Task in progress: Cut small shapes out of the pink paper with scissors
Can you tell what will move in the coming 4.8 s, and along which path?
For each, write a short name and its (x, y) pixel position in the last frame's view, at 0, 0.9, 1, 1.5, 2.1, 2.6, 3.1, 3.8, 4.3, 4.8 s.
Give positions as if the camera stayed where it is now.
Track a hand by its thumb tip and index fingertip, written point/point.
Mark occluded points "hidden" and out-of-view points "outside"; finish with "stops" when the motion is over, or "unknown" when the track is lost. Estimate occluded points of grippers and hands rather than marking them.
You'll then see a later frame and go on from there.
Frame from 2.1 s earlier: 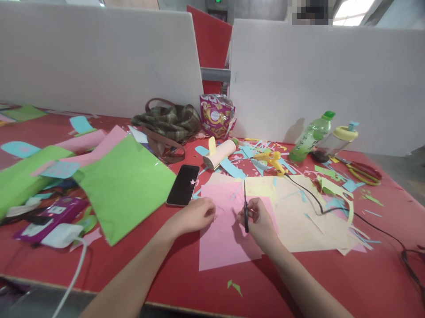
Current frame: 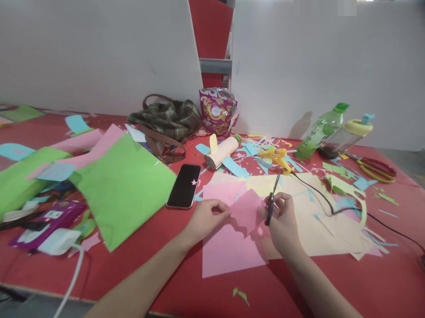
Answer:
black-handled scissors: (272, 200) (270, 203) (270, 203) (266, 205) (273, 202) (267, 204) (268, 205) (254, 212) (256, 210) (261, 208)
palm-sized pink paper piece: (247, 212) (250, 205) (250, 206) (247, 209) (244, 200) (244, 204) (236, 202) stops
left hand: (208, 213)/(205, 219) (212, 216)/(211, 220) (213, 217)/(210, 221) (214, 222)/(206, 223) (214, 217)/(205, 216) (220, 226)/(214, 222) (220, 226)/(219, 221) (222, 230)/(224, 223) (220, 222)/(221, 222) (220, 224)/(221, 225)
right hand: (238, 208)/(253, 203) (236, 211)/(249, 206) (235, 212)/(249, 207) (232, 215)/(246, 207) (237, 209)/(254, 205) (232, 213)/(247, 208) (232, 212)/(247, 208) (222, 226)/(238, 215) (224, 221)/(240, 213) (228, 219)/(243, 211)

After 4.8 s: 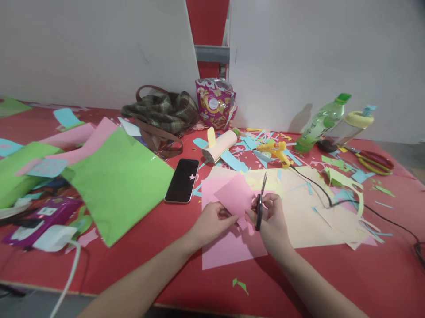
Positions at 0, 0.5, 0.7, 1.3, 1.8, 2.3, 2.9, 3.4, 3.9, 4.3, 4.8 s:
palm-sized pink paper piece: (236, 196) (236, 197) (236, 197) (236, 197) (236, 196) (235, 196) (233, 197) (233, 198) (235, 196) (225, 186) (226, 187)
left hand: (219, 217)/(220, 219) (219, 216)/(218, 219) (218, 215)/(217, 218) (214, 209)/(215, 224) (220, 217)/(219, 221) (219, 217)/(218, 222) (219, 215)/(216, 227) (221, 218)/(220, 226) (221, 219)/(218, 226) (212, 204)/(211, 211) (214, 208)/(214, 213)
right hand: (227, 213)/(242, 205) (226, 215)/(242, 206) (224, 216)/(240, 206) (223, 217)/(239, 207) (226, 214)/(241, 207) (225, 215)/(240, 207) (221, 220)/(237, 208) (223, 217)/(239, 208) (226, 215)/(241, 207) (228, 210)/(238, 205) (224, 212)/(238, 203)

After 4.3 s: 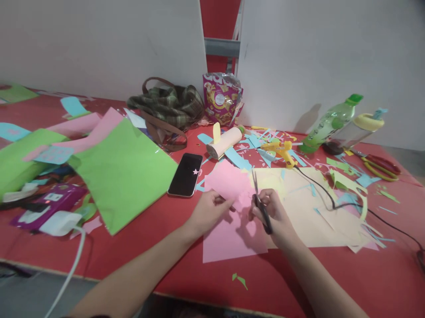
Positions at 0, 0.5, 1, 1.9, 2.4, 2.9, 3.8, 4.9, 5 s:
black-handled scissors: (258, 201) (259, 199) (265, 197) (256, 201) (259, 199) (258, 202) (245, 214) (259, 204) (257, 204)
palm-sized pink paper piece: (229, 183) (230, 185) (236, 196) (232, 194) (236, 192) (235, 192) (228, 171) (254, 163) (254, 165)
left hand: (215, 200)/(214, 207) (217, 204)/(217, 209) (224, 220)/(226, 222) (222, 215)/(221, 223) (218, 208)/(224, 228) (223, 212)/(224, 226) (209, 194)/(209, 205) (228, 186)/(223, 196) (225, 187)/(220, 197)
right hand: (232, 207)/(241, 203) (228, 208)/(242, 201) (231, 209)/(248, 201) (225, 214)/(242, 203) (228, 211)/(244, 203) (226, 213)/(242, 206) (224, 229)/(226, 222) (238, 215)/(236, 214) (236, 217)/(235, 215)

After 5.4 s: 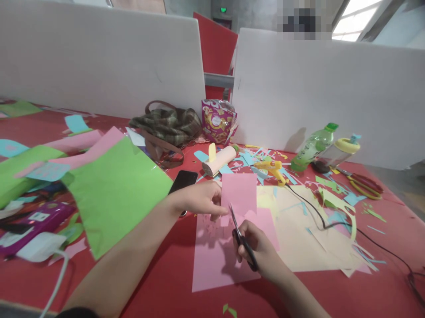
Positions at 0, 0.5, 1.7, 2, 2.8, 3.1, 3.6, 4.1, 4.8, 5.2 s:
black-handled scissors: (238, 234) (235, 239) (236, 247) (237, 250) (248, 231) (257, 217) (263, 213) (258, 217) stops
palm-sized pink paper piece: (239, 194) (236, 202) (229, 214) (227, 216) (246, 193) stops
tiny pink paper cutout: hidden hidden hidden hidden (226, 225) (236, 227) (249, 222) (245, 224) (240, 226) (240, 227)
left hand: (205, 215)/(200, 223) (196, 221)/(189, 231) (193, 241)/(180, 248) (193, 246)/(180, 251) (200, 231)/(191, 234) (212, 232)/(204, 237) (227, 220)/(221, 228) (220, 224)/(220, 233) (216, 225)/(212, 235) (215, 225)/(212, 238)
right hand: (213, 249)/(223, 244) (211, 261)/(220, 249) (211, 275)/(224, 258) (213, 275)/(226, 260) (221, 241)/(233, 241) (234, 229)/(236, 229) (226, 225)/(241, 220) (224, 230)/(235, 222) stops

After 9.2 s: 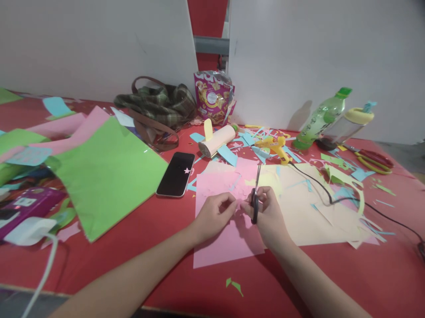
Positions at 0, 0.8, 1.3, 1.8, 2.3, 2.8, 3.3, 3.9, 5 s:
black-handled scissors: (256, 194) (255, 194) (253, 194) (253, 194) (246, 194) (255, 192) (255, 189) (253, 184) (252, 185)
tiny pink paper cutout: (238, 202) (237, 202) (238, 204) (236, 200) (226, 174) (247, 166) stops
left hand: (216, 203)/(214, 215) (211, 204)/(214, 214) (215, 206)/(212, 218) (214, 202)/(211, 216) (201, 172)/(200, 188) (221, 161)/(219, 179) (227, 164)/(223, 180) (225, 169)/(222, 182) (224, 171)/(220, 183)
right hand: (221, 206)/(235, 198) (220, 206)/(236, 198) (219, 208)/(235, 198) (219, 206)/(234, 199) (218, 209)/(225, 202) (229, 209)/(231, 200) (230, 203)/(233, 200) (240, 198)/(234, 199) (238, 198)/(233, 201)

